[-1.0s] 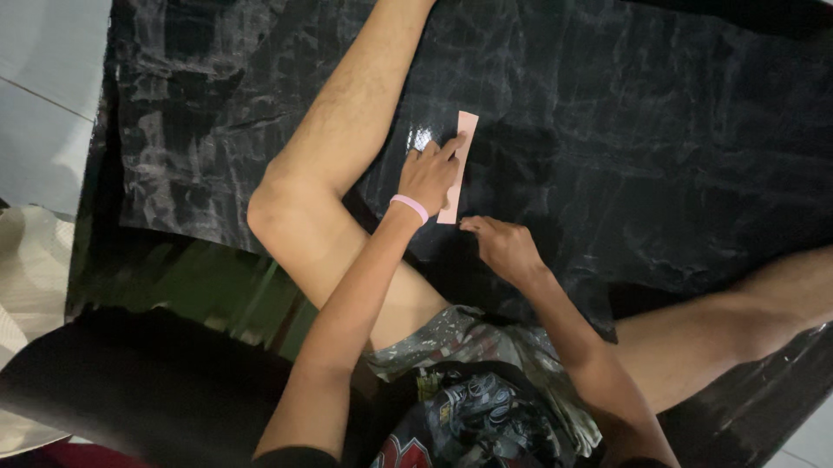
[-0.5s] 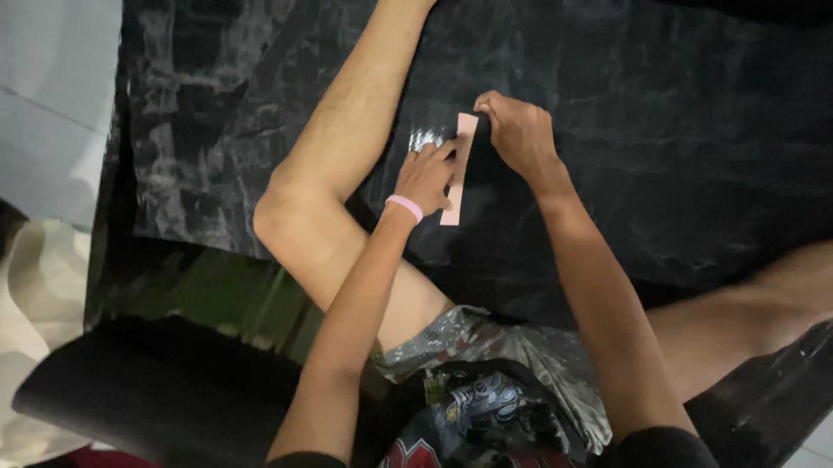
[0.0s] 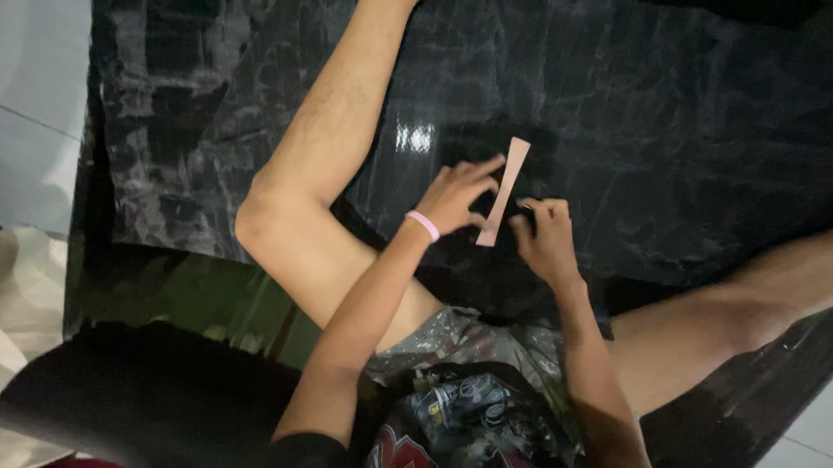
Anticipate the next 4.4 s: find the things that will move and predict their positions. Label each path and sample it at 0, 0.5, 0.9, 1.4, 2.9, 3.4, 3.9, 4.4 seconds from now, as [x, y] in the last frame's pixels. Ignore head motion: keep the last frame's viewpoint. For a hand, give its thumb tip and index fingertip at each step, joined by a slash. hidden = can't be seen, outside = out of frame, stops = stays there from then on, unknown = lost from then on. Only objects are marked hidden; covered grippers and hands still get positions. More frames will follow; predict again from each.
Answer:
pink paper template strip: [504, 191] [475, 177] [478, 179] [475, 180] [470, 178] stops
left hand: [483, 223]/[491, 189] [440, 172]/[439, 141] [451, 194]/[461, 144] [456, 204]/[471, 147] [454, 206]/[468, 146] [456, 214]/[467, 147] [468, 209]/[486, 175] [469, 227]/[493, 196]
right hand: [513, 220]/[522, 199] [460, 231]/[481, 182] [470, 238]/[483, 185] [468, 241]/[481, 186] [467, 238]/[477, 184] [466, 237]/[477, 185] [532, 152]/[525, 145] [475, 214]/[457, 226]

